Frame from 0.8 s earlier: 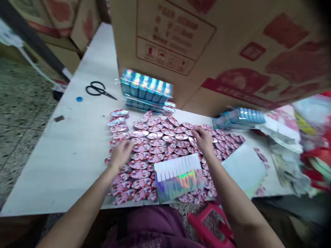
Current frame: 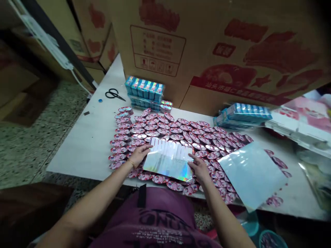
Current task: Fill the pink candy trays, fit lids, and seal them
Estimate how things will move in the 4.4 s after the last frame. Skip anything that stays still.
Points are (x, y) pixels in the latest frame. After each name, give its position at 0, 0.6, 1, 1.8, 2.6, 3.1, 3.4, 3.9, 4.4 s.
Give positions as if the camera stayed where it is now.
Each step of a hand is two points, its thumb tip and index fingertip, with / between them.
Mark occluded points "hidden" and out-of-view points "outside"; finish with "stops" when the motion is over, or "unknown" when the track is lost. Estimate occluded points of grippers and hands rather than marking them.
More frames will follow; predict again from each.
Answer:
holographic sticker sheet with white backing: (169, 159) (179, 162) (169, 174) (171, 166) (151, 157) (136, 150) stops
narrow sticker strip: hidden hidden hidden hidden (133, 143) (115, 123) (119, 120) (119, 120) (115, 120)
left hand: (151, 151)/(153, 146) (163, 160)/(165, 157) (156, 172)/(159, 167) (147, 145)/(148, 148) (136, 142)/(136, 143) (111, 123)/(115, 125) (116, 120)/(118, 120) (116, 120)/(117, 119) (120, 126)/(116, 124)
right hand: (189, 161)/(190, 153) (208, 161)/(207, 151) (167, 167)/(160, 164) (180, 134)/(180, 134) (138, 138)/(137, 140) (121, 120)/(122, 122) (124, 118)/(125, 120) (124, 117)/(124, 120) (133, 122)/(132, 121)

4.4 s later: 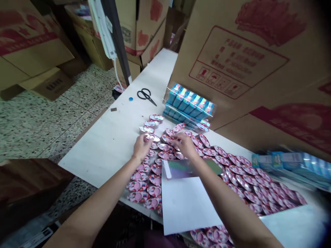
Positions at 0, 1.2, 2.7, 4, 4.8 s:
holographic sticker sheet with white backing: (190, 196) (192, 190) (191, 191) (202, 190) (206, 172)
left hand: (153, 140)/(148, 135) (167, 157)/(166, 158) (147, 135)/(148, 131) (181, 158)/(180, 152) (179, 156)/(179, 156)
right hand: (171, 141)/(169, 138) (174, 158)/(170, 153) (160, 139)/(159, 140) (190, 160)/(187, 155) (190, 161)/(185, 159)

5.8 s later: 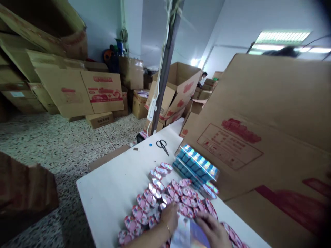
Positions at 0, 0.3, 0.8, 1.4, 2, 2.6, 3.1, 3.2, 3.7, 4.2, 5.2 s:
holographic sticker sheet with white backing: (189, 236) outside outside outside outside outside outside outside outside stops
narrow sticker strip: hidden (169, 198) (154, 193) (156, 190) (155, 188) stops
left hand: (178, 214)/(180, 212) (157, 190)/(164, 195) (152, 190)/(151, 186) (152, 184)/(155, 178) (151, 182)/(151, 182) (166, 208)/(166, 199) (183, 224)/(184, 213) (187, 231)/(188, 219) (188, 231)/(186, 220) (188, 229)/(185, 220) (188, 227)/(184, 222)
right hand: (195, 214)/(194, 212) (177, 197)/(179, 194) (162, 194)/(164, 193) (161, 194)/(162, 190) (161, 193)/(162, 191) (198, 241)/(193, 237) (197, 233)/(195, 225) (194, 226)/(192, 216) (196, 236)/(190, 227) (193, 231)/(192, 220) (194, 233)/(189, 222)

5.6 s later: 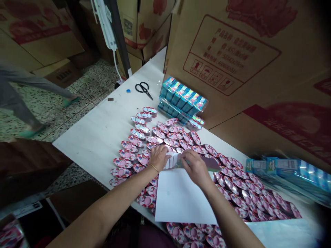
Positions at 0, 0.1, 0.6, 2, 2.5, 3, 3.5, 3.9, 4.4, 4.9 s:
holographic sticker sheet with white backing: (186, 187) (185, 186) (180, 183) (180, 183) (185, 186) (184, 190) (186, 192) (181, 187) stops
narrow sticker strip: hidden (174, 151) (160, 130) hidden hidden hidden hidden hidden hidden hidden
narrow sticker strip: hidden hidden hidden hidden hidden hidden (186, 150) (173, 129) (161, 117) (162, 117)
left hand: (171, 155)/(169, 152) (167, 150)/(167, 148) (158, 126)/(158, 125) (154, 123)/(156, 123) (172, 152)/(172, 144) (177, 156)/(175, 154) (177, 153)/(177, 152) (165, 128)/(165, 129) (155, 114)/(155, 116) (159, 116)/(158, 114)
right hand: (182, 158)/(179, 158) (181, 150)/(180, 153) (167, 130)/(166, 133) (167, 119)/(165, 119) (186, 152)/(184, 144) (180, 160)/(176, 153) (193, 147)/(190, 149) (177, 129)/(176, 133) (166, 118)/(166, 120) (174, 118)/(174, 119)

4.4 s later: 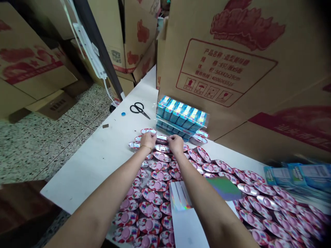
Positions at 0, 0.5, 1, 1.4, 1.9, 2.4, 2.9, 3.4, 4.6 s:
holographic sticker sheet with white backing: (199, 217) (199, 217) (206, 233) (211, 236) (206, 231) (206, 231) (206, 231) (214, 241) outside
narrow sticker strip: hidden hidden hidden (207, 196) (189, 154) (181, 148) stops
left hand: (156, 136)/(156, 137) (160, 138)/(159, 135) (187, 188)/(184, 181) (188, 187)/(185, 182) (182, 155)/(181, 156) (175, 148)/(174, 150) (178, 151)/(175, 147) (195, 189)/(191, 184) (163, 163)/(159, 159)
right hand: (169, 138)/(168, 139) (178, 138)/(177, 138) (197, 187)/(193, 179) (211, 191)/(207, 190) (197, 154)/(197, 155) (189, 145)/(188, 146) (195, 147)/(194, 146) (206, 189)/(199, 181) (176, 161)/(175, 161)

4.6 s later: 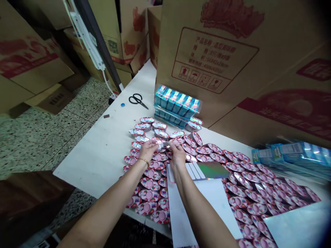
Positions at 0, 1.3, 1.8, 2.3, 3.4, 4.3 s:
holographic sticker sheet with white backing: (200, 201) (200, 201) (211, 205) (213, 204) (210, 201) (210, 201)
narrow sticker strip: hidden hidden hidden hidden (190, 148) (178, 140)
left hand: (160, 144)/(156, 142) (159, 138)/(158, 134) (199, 174)/(200, 161) (199, 172)/(199, 163) (175, 148)/(180, 150) (172, 141)/(170, 141)
right hand: (171, 142)/(171, 143) (173, 150)/(169, 145) (214, 174)/(211, 166) (214, 174)/(211, 167) (196, 146)/(195, 149) unknown

